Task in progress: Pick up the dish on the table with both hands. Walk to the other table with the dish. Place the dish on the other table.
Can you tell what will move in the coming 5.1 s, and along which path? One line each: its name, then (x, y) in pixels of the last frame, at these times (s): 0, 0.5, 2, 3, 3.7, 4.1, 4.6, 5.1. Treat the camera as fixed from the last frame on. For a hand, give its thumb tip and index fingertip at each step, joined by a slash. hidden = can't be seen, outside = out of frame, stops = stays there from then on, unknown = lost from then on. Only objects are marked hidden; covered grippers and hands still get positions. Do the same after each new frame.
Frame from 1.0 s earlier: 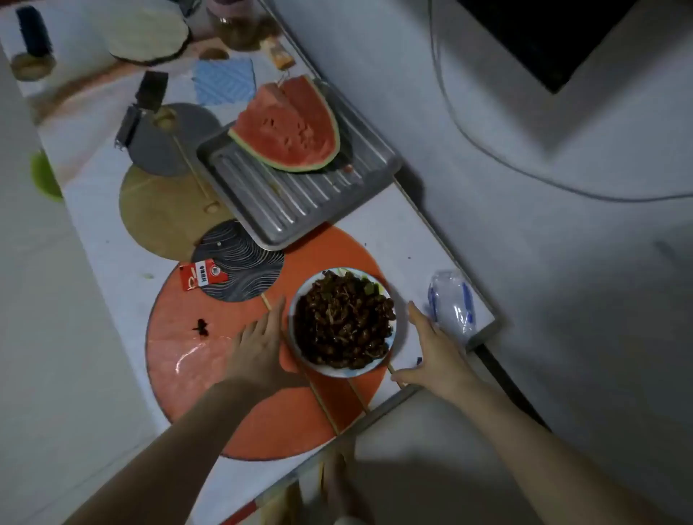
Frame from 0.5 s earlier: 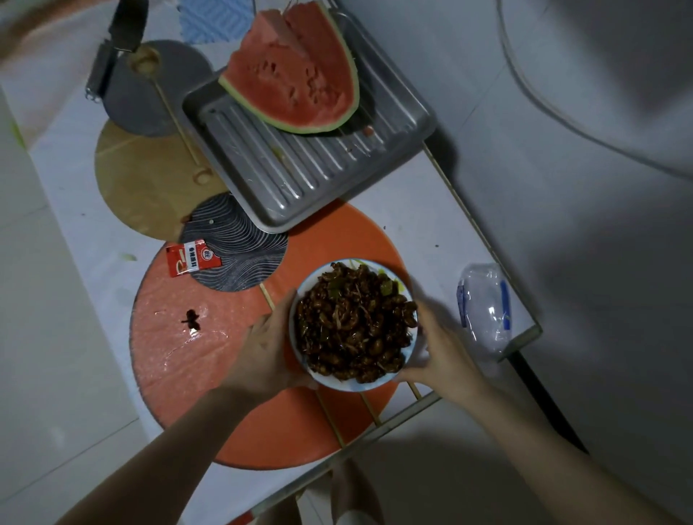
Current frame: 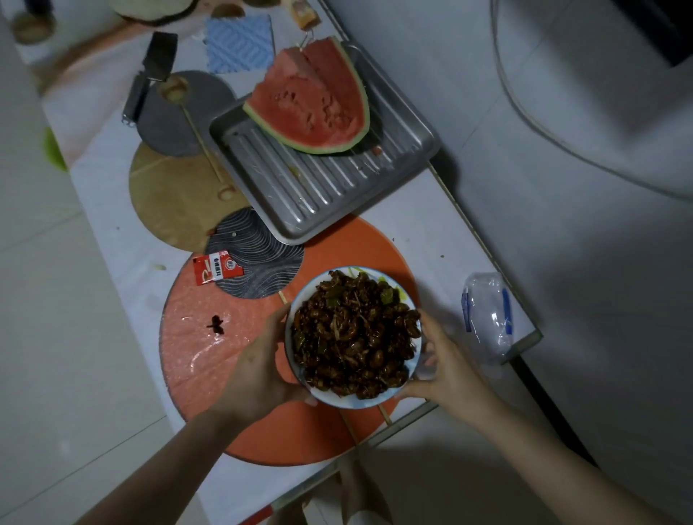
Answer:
white dish of dark stir-fried food: (354, 337) (164, 313) outside outside outside outside outside outside
left hand: (323, 405)/(302, 302) (118, 409)/(78, 265) outside outside outside outside outside outside
right hand: (383, 395)/(396, 311) (229, 399)/(239, 255) outside outside outside outside outside outside

